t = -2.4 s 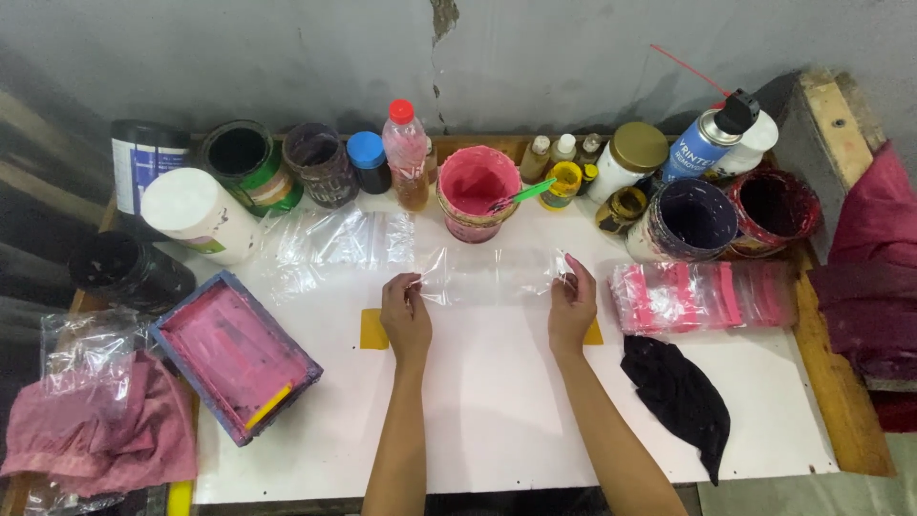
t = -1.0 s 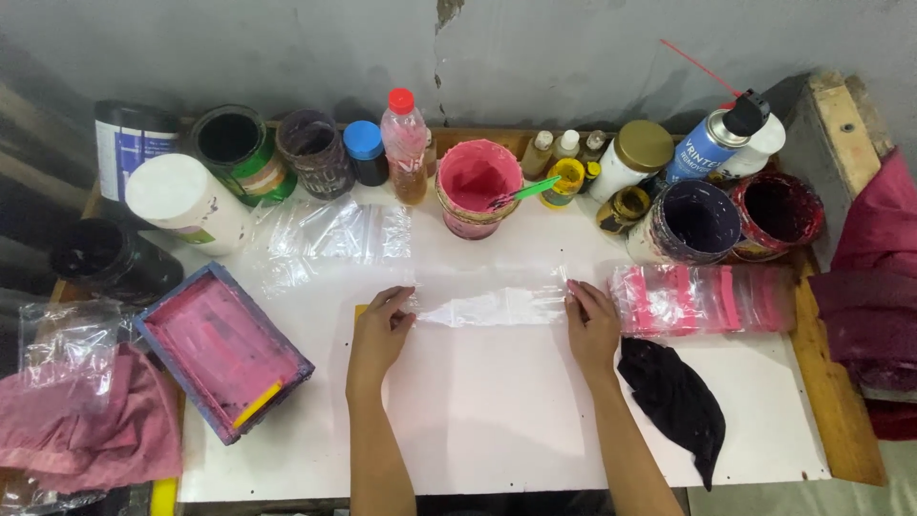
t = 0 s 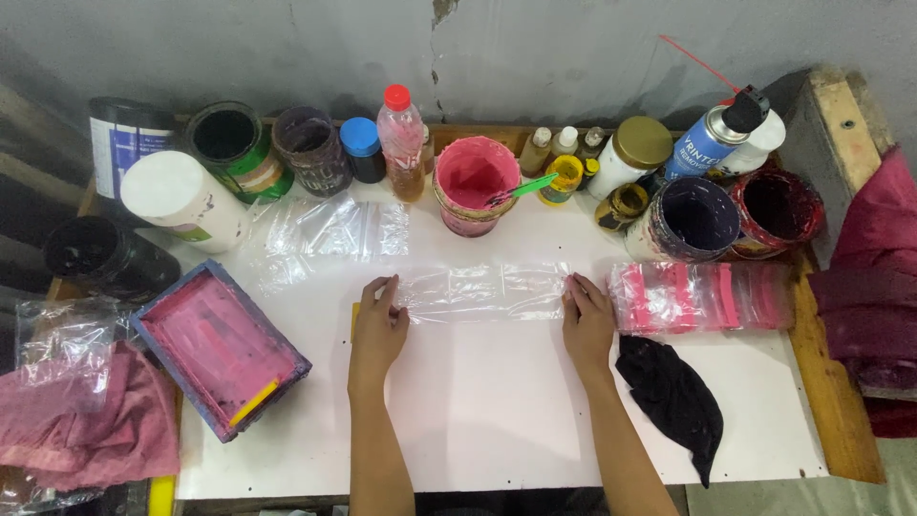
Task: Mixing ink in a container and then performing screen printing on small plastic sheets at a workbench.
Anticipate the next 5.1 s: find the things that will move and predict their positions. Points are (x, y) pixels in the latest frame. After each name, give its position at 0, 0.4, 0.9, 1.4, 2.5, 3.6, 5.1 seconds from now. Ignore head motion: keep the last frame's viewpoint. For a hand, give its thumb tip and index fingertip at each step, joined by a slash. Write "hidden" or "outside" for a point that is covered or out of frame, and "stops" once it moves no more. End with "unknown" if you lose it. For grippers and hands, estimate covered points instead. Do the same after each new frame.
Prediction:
clear plastic sheet: (484, 292) (482, 292) (487, 290) (493, 292) (486, 289) (499, 295) (437, 313)
black cloth: (673, 397) (673, 397) (673, 397) (673, 397) (572, 324) (606, 371) (624, 403)
left hand: (403, 314)/(396, 280) (392, 311)/(388, 278) (425, 303)/(421, 283) (429, 297)/(426, 281) (497, 319)/(493, 290) (488, 314)/(488, 289) (399, 285)/(403, 282)
right hand: (570, 295)/(568, 278) (572, 296)/(573, 279) (578, 296)/(578, 277) (660, 342)/(638, 358) (522, 291)/(518, 288) (578, 332)/(587, 320) (585, 376)/(589, 350)

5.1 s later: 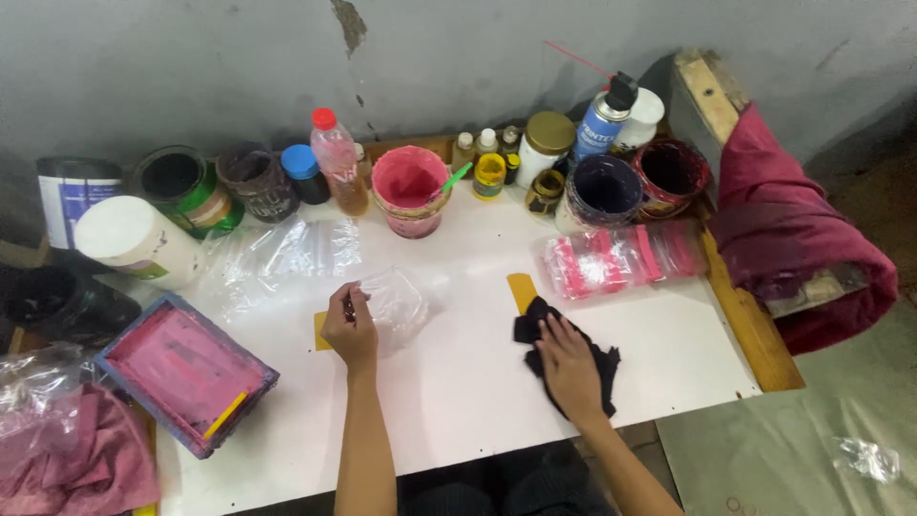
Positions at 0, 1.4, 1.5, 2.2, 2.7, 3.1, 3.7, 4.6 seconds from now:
clear plastic sheet: (393, 308) (427, 366) (427, 366) (465, 395) (453, 396) (460, 381) (450, 346) (447, 298)
black cloth: (570, 358) (612, 365) stops
left hand: (354, 288)/(357, 285) (382, 335)/(386, 337) (381, 336)/(385, 339) (455, 378)/(445, 381) (443, 392)/(434, 394) (401, 403)/(395, 390) (399, 345)/(357, 318) (368, 318)/(375, 297)
right hand: (538, 346)/(537, 322) (581, 330)/(582, 330) (579, 332)/(587, 316) (479, 375)/(484, 344) (471, 379)/(465, 357) (518, 336)/(520, 326) (523, 303)/(527, 292) (515, 300)/(511, 279)

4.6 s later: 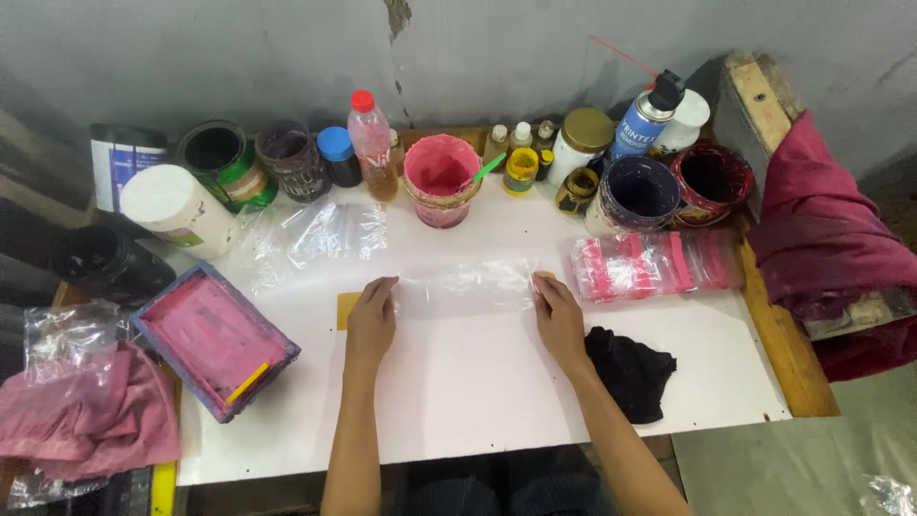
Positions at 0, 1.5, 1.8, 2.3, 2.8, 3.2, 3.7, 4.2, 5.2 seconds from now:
clear plastic sheet: (467, 288) (460, 278) (459, 277) (461, 277) (457, 277) (451, 278) stops
left hand: (387, 301)/(396, 281) (389, 298)/(385, 277) (387, 299)/(384, 279) (387, 299)/(384, 282) (383, 300)/(383, 285) (381, 303)/(383, 286) (377, 300)/(380, 282) (374, 299)/(374, 290) (371, 306)/(373, 291)
right hand: (536, 296)/(534, 274) (536, 291)/(535, 267) (538, 292)/(537, 267) (545, 297)/(540, 266) (528, 283)/(533, 261) (514, 268)/(534, 251) (512, 278)/(539, 256) (524, 284)/(526, 267) (522, 273)/(527, 255)

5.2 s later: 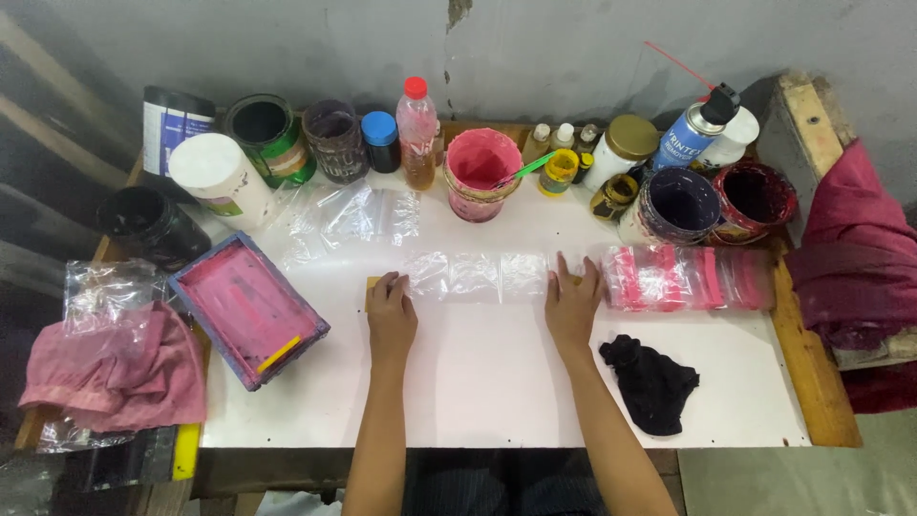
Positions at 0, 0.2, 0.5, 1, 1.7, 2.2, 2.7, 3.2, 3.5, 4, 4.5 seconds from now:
blue screen printing frame: (248, 308) (248, 308) (248, 308) (249, 306) (326, 281) (510, 278) (553, 275) (552, 277) (552, 276) (546, 280) (546, 280)
yellow squeegee: (278, 354) (278, 354) (278, 354) (281, 352) (355, 345) (518, 337) (558, 326) stops
left hand: (402, 293)/(405, 278) (403, 287)/(409, 269) (349, 338)/(336, 321) (246, 378)/(219, 364) (311, 366)/(289, 338) (482, 331)/(469, 299) (526, 321)/(515, 291) (526, 328)/(517, 296) (525, 329)/(519, 296) (495, 301)/(492, 281) (494, 300)/(494, 282)
right hand: (554, 275)/(560, 257) (554, 273)/(563, 261) (490, 284)/(494, 267) (310, 321)/(307, 301) (394, 336)/(389, 298) (554, 348)/(554, 314) (589, 331)/(594, 308) (595, 323)/(593, 308) (593, 322)/(595, 308) (521, 192)/(560, 159) (576, 167)/(562, 163)

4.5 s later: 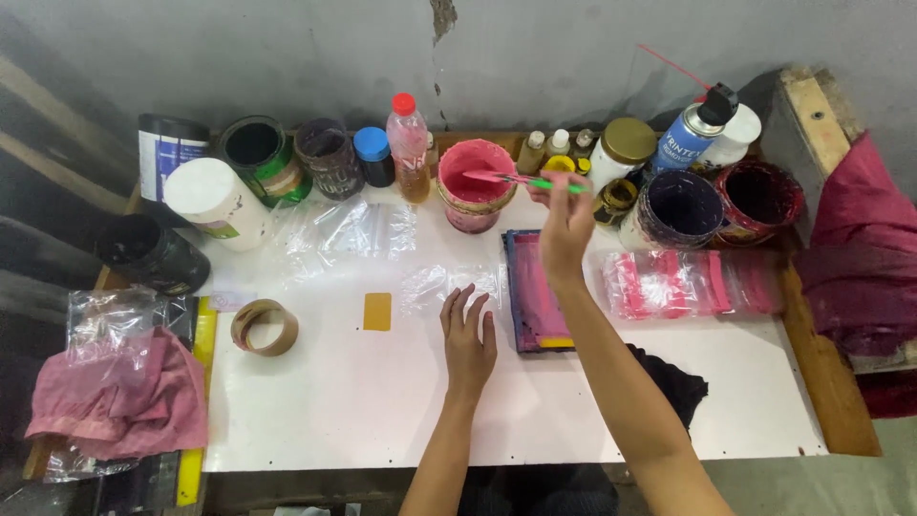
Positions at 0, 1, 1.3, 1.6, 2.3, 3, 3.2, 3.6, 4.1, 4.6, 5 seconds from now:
yellow squeegee: (555, 343) (555, 343) (555, 343) (555, 343) (555, 343) (555, 343) (558, 344) (554, 333) (554, 305) (551, 259) (545, 285)
green-handled ink spatula: (521, 179) (583, 324) (582, 332) (585, 336) (558, 228) (493, 199) stops
left hand: (488, 313)/(487, 295) (542, 361)/(517, 308) (541, 364)/(520, 309) (533, 354)/(519, 308) (542, 368)/(514, 306) (543, 366)/(515, 303) (556, 368)/(523, 295) (555, 370)/(520, 288) (553, 359)/(518, 289) stops
right hand: (562, 179)/(548, 175) (616, 361)/(608, 352) (610, 372)/(604, 361) (616, 373)/(609, 365) (595, 253)/(589, 240) (560, 311)/(563, 292) (564, 355)/(563, 332) (560, 341)/(552, 326) (553, 309)/(547, 303) (547, 265)/(550, 264) (544, 290)/(540, 284)

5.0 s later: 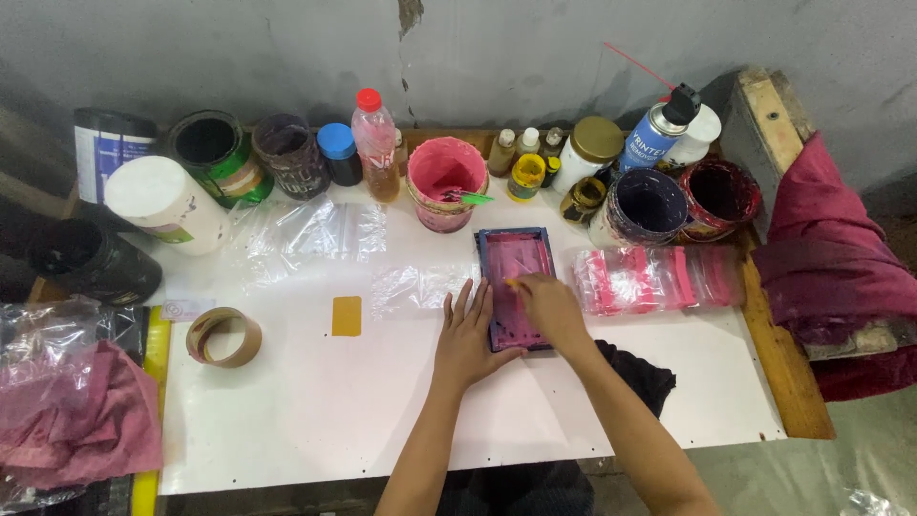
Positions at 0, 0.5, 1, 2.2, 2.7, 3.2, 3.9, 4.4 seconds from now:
yellow squeegee: (519, 284) (522, 266) (524, 314) (512, 288) (525, 288) (514, 249) (523, 312) (523, 251)
right hand: (518, 289)/(514, 283) (520, 275)/(514, 268) (530, 324)/(518, 316) (513, 293)/(503, 287) (529, 293)/(517, 293) (512, 251)/(507, 250) (530, 317)/(517, 315) (520, 251)/(513, 249)

